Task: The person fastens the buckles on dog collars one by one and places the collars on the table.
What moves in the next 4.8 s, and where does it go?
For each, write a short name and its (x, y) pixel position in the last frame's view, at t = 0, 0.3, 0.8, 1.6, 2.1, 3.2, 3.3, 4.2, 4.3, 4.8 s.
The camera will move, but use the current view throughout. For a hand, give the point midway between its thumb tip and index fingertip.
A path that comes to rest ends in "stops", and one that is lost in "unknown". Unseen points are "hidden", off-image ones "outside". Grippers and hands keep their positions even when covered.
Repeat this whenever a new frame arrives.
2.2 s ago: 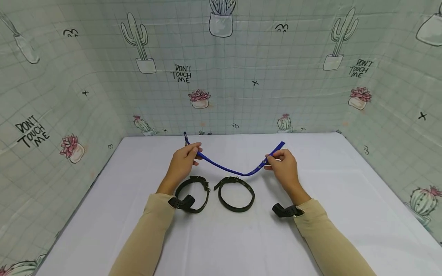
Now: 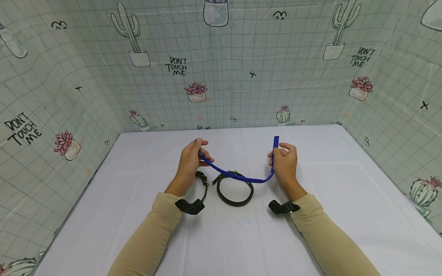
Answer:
blue dog collar: (239, 178) (238, 180) (234, 183) (233, 193) (233, 197) (234, 201) (234, 201) (235, 198) (235, 196) (235, 190)
left hand: (206, 141) (204, 140) (200, 134) (214, 139) (225, 142) (234, 154) (234, 153) (231, 149) (229, 147) (229, 145)
right hand: (278, 146) (273, 143) (264, 139) (249, 150) (237, 159) (241, 154) (241, 155) (235, 158) stops

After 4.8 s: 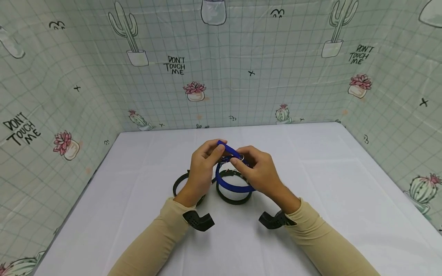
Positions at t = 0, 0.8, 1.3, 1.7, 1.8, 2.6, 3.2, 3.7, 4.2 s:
left hand: (227, 144) (224, 141) (237, 155) (236, 156) (236, 156) (238, 157) (236, 158) stops
right hand: (234, 158) (240, 155) (246, 148) (246, 143) (246, 143) (250, 143) (255, 151) (251, 150) (251, 158)

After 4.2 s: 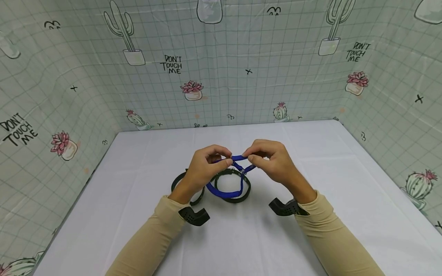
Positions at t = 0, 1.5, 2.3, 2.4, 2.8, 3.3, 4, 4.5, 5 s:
blue dog collar: (227, 195) (223, 196) (230, 197) (230, 194) (232, 190) (233, 190) (235, 185) stops
left hand: (233, 158) (229, 152) (226, 149) (223, 147) (216, 143) (213, 143) (226, 150) stops
right hand: (248, 157) (242, 158) (231, 156) (232, 156) (236, 153) (238, 153) (242, 152) (237, 155) (236, 155)

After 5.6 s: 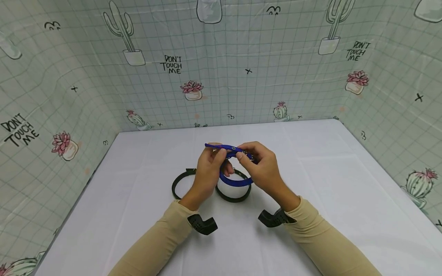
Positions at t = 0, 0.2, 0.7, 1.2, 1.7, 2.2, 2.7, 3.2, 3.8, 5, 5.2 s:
blue dog collar: (236, 183) (236, 183) (237, 183) (238, 189) (234, 193) (229, 191) (229, 192) (228, 192) (229, 189) stops
left hand: (229, 149) (233, 153) (235, 153) (237, 153) (240, 156) (237, 158) (238, 158) (238, 158) (232, 155) (227, 152) (228, 153)

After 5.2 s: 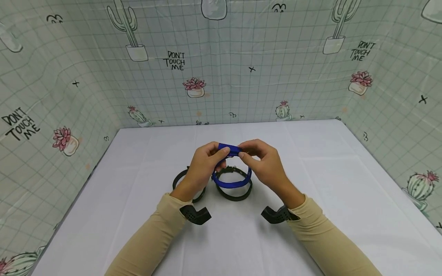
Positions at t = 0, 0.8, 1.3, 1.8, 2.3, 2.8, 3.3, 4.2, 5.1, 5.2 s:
blue dog collar: (231, 185) (230, 189) (230, 190) (231, 192) (230, 192) (230, 189) (232, 189) (237, 182) (262, 183) (264, 184)
left hand: (230, 152) (235, 153) (236, 152) (238, 153) (238, 153) (231, 149) (233, 150) (230, 147) (250, 163) (253, 165)
right hand: (241, 152) (242, 152) (244, 149) (245, 153) (243, 153) (241, 151) (237, 152) (250, 156) (267, 156) (267, 157)

